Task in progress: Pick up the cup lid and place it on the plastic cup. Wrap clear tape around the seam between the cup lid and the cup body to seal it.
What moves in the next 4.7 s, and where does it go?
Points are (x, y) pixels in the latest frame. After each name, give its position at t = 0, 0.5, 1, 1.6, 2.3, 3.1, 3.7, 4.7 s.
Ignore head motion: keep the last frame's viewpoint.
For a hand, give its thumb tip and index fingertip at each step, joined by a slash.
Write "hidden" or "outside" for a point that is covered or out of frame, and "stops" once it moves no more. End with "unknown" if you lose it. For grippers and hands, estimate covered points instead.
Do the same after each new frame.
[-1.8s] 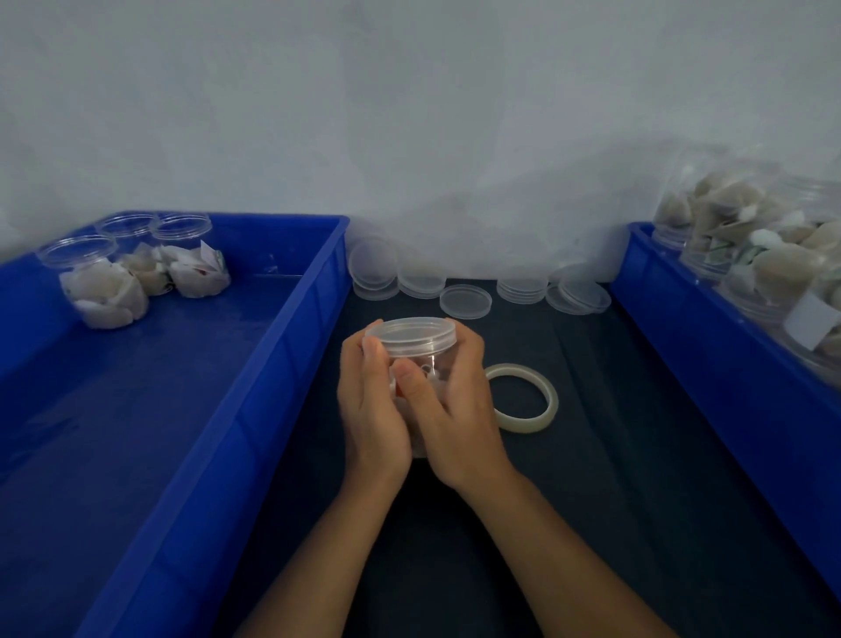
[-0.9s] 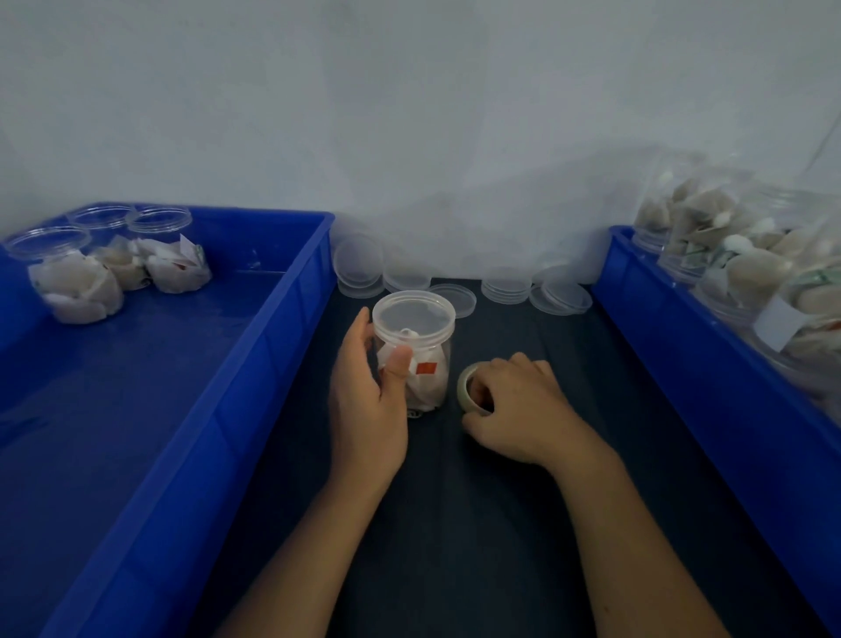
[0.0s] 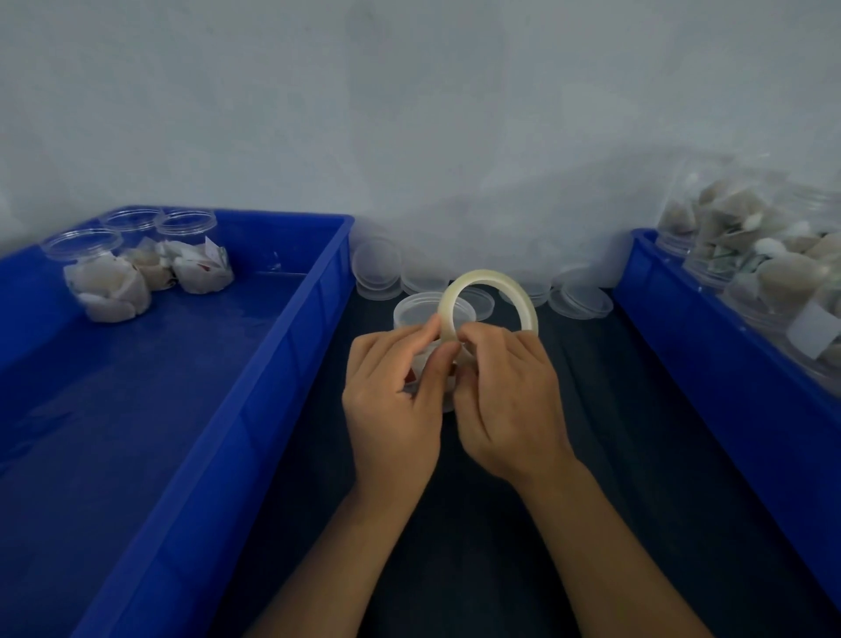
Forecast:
roll of clear tape: (488, 317) (488, 324) (489, 324) (495, 321) (512, 320) (528, 326) (510, 347) hidden
left hand: (446, 347)/(433, 323) (435, 342)/(431, 334) (427, 340)/(432, 340) (448, 337)/(443, 324) (445, 343)/(447, 348) (440, 355)/(436, 356) (430, 351)/(427, 356) (425, 337)/(394, 307)
right hand: (465, 360)/(457, 347) (477, 365)/(464, 353) (482, 360)/(469, 348) (484, 356)/(472, 347) (493, 351)/(484, 333) (479, 335)/(481, 307) (468, 351)/(464, 315) (467, 344)/(463, 318)

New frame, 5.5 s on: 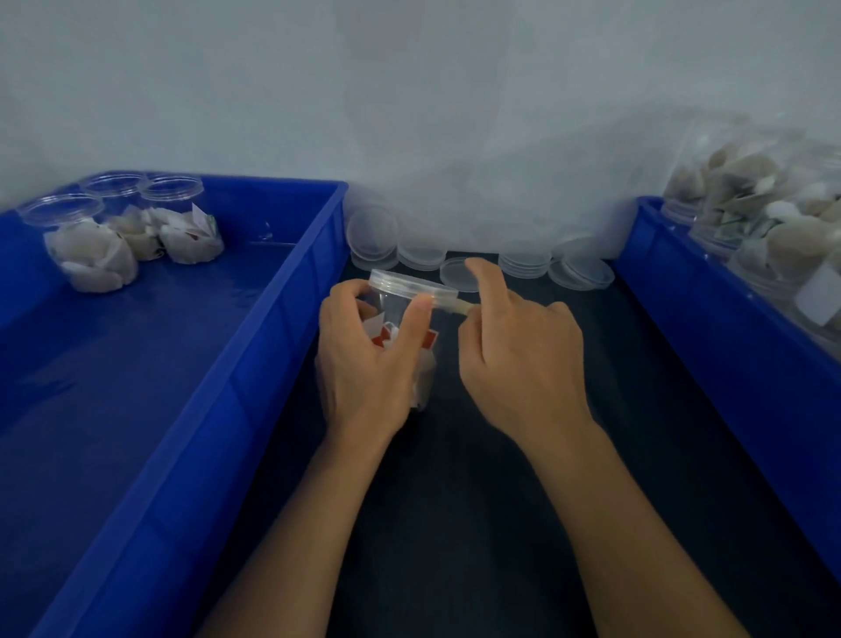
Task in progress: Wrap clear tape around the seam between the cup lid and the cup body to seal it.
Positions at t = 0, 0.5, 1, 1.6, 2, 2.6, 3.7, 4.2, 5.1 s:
roll of clear tape: (497, 317) hidden hidden (495, 334) (498, 336) hidden (497, 343) (492, 337) (499, 340)
left hand: (423, 296)/(380, 288) (425, 303)/(399, 299) (430, 299)/(384, 276) (401, 288)/(390, 289) (398, 289)/(386, 283) (460, 348)/(385, 269) (450, 309)/(386, 283) (420, 298)/(375, 288) (442, 314)/(391, 288)
right hand: (473, 311)/(471, 266) (474, 318)/(454, 284) (453, 309)/(435, 286) (452, 313)/(451, 280) (453, 318)/(435, 295) (480, 322)/(438, 298) (446, 308)/(434, 293) (456, 317)/(451, 279) (456, 320)/(434, 295)

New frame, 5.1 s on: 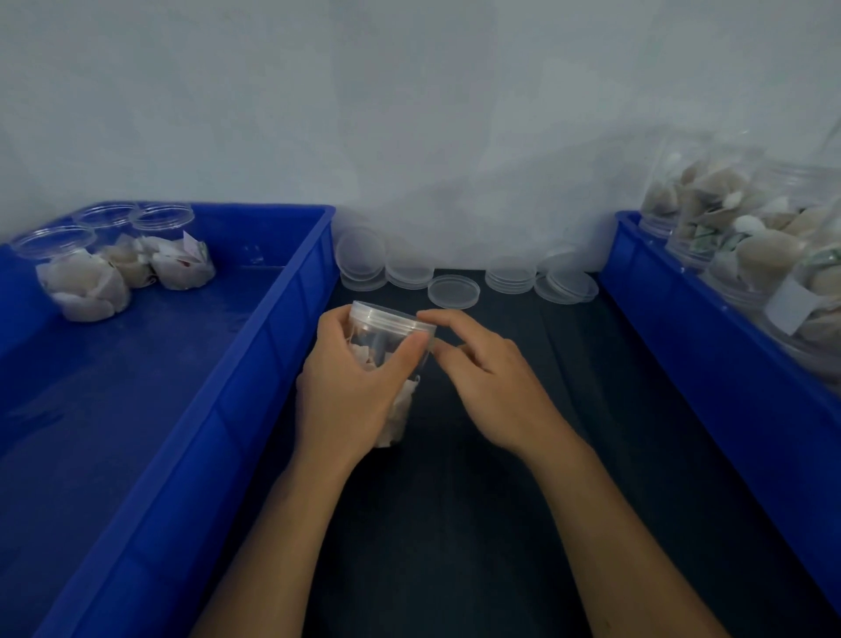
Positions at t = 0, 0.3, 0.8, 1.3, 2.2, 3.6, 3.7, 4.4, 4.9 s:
clear lidded plastic cup of tea bags: (382, 375) (382, 375) (394, 384) (398, 383) (385, 378) (389, 381) (390, 382) (389, 384) (381, 378)
left hand: (422, 336)/(374, 311) (412, 330)/(377, 313) (406, 329)/(394, 322) (410, 323)/(376, 310) (402, 323)/(354, 292) (387, 325)/(365, 293) (385, 327)/(366, 293) (387, 328)/(370, 292) (405, 325)/(353, 305)
right hand: (438, 341)/(416, 316) (453, 340)/(438, 309) (456, 339)/(432, 311) (450, 335)/(428, 313) (459, 334)/(434, 308) (448, 335)/(432, 311) (448, 336)/(434, 314) (444, 338)/(438, 322) (429, 337)/(430, 328)

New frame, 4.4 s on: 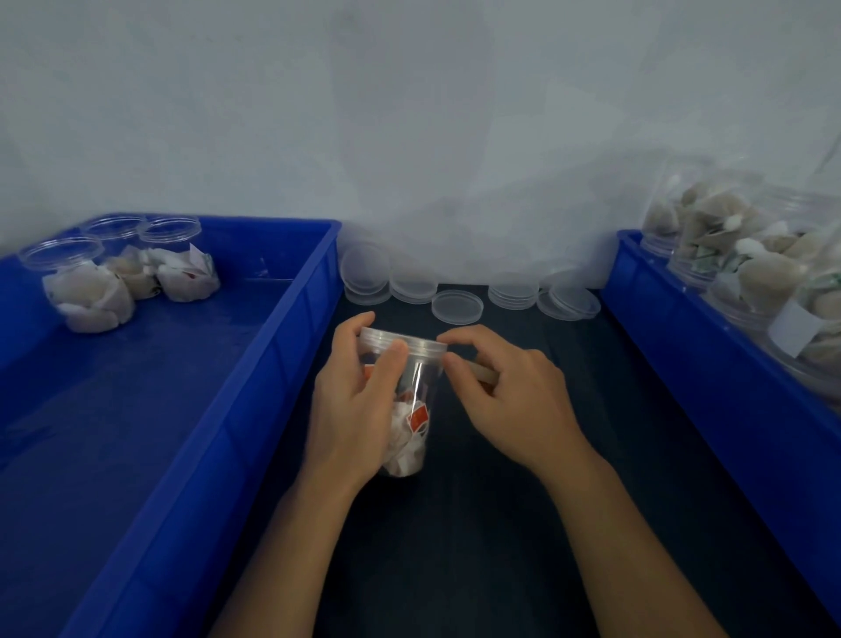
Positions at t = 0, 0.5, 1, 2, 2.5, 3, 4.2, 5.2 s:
clear lidded plastic cup of tea bags: (397, 401) (388, 395) (385, 393) (385, 395) (386, 393) (383, 386) (388, 399) (388, 390)
left hand: (397, 346)/(378, 309) (414, 343)/(360, 321) (427, 350)/(361, 311) (413, 355)/(365, 315) (428, 355)/(364, 305) (421, 351)/(352, 303) (410, 346)/(358, 310) (433, 352)/(352, 311)

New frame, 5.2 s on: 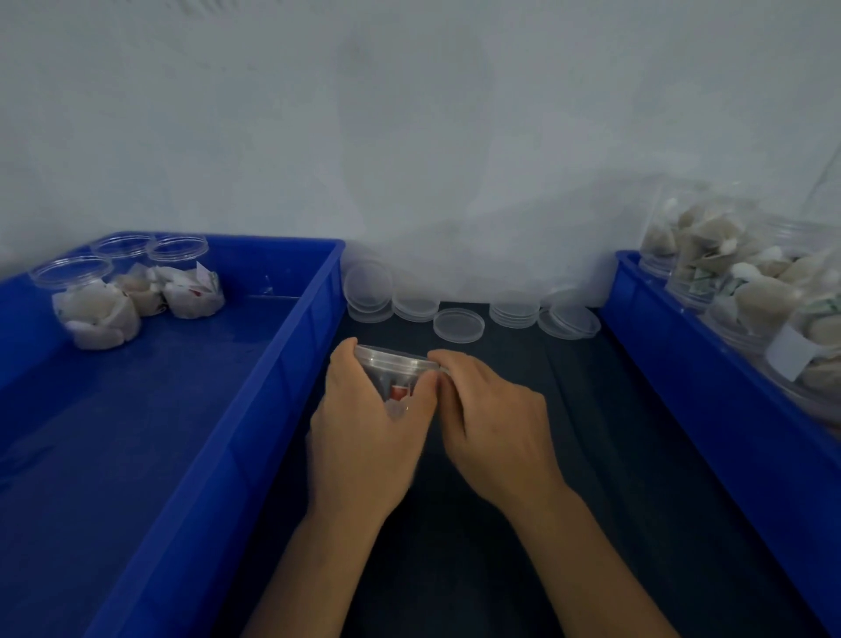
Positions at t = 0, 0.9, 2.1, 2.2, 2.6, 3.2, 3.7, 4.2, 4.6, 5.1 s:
clear lidded plastic cup of tea bags: (390, 410) (389, 420) (382, 422) (383, 424) (383, 426) (384, 423) (386, 423) (390, 427) (393, 426) (390, 420)
left hand: (435, 374)/(356, 332) (404, 368)/(366, 341) (404, 368)/(352, 341) (400, 367)/(353, 341) (398, 369)/(367, 348) (419, 375)/(362, 343) (434, 373)/(362, 336) (418, 372)/(368, 344) (430, 370)/(362, 340) (427, 375)/(351, 328)
right hand: (441, 375)/(436, 358) (448, 376)/(435, 347) (450, 379)/(429, 343) (449, 378)/(430, 343) (443, 383)/(427, 354) (435, 377)/(429, 353) (462, 374)/(436, 359) (449, 376)/(436, 367) (446, 378)/(440, 374) (439, 372)/(436, 374)

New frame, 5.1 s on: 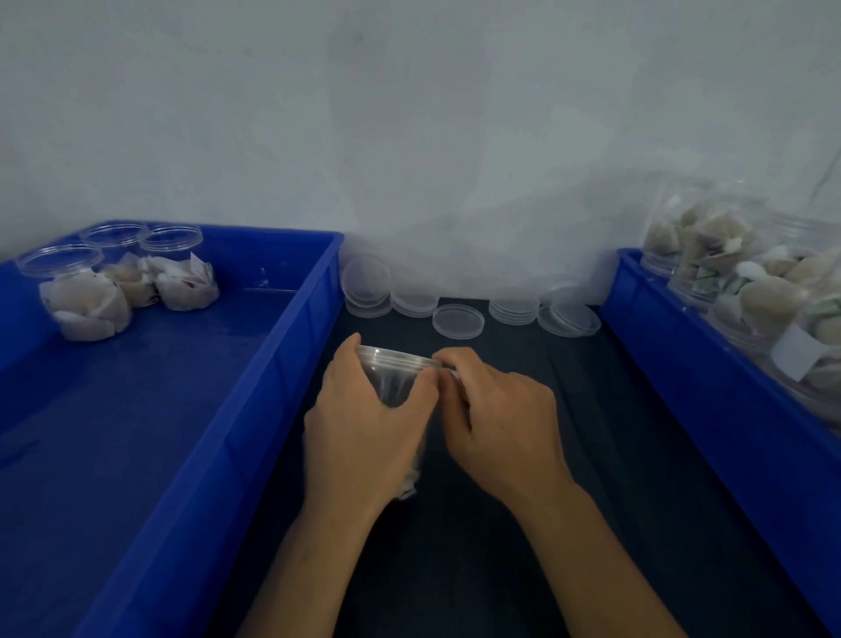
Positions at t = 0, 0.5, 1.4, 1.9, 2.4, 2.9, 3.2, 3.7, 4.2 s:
clear lidded plastic cup of tea bags: (390, 417) (388, 420) (404, 430) (406, 431) (394, 422) (391, 425) (393, 426) (387, 412) (380, 416)
left hand: (430, 371)/(351, 322) (417, 370)/(355, 325) (423, 370)/(372, 333) (432, 368)/(368, 330) (412, 369)/(358, 319) (409, 360)/(352, 318) (446, 383)/(364, 327) (453, 385)/(357, 312) (458, 393)/(359, 312)
right hand: (442, 368)/(438, 370) (451, 376)/(441, 350) (472, 363)/(456, 372) (455, 364)/(447, 372) (452, 376)/(434, 352) (445, 376)/(473, 390) (445, 374)/(476, 417) (445, 383)/(464, 424) (458, 392)/(470, 414)

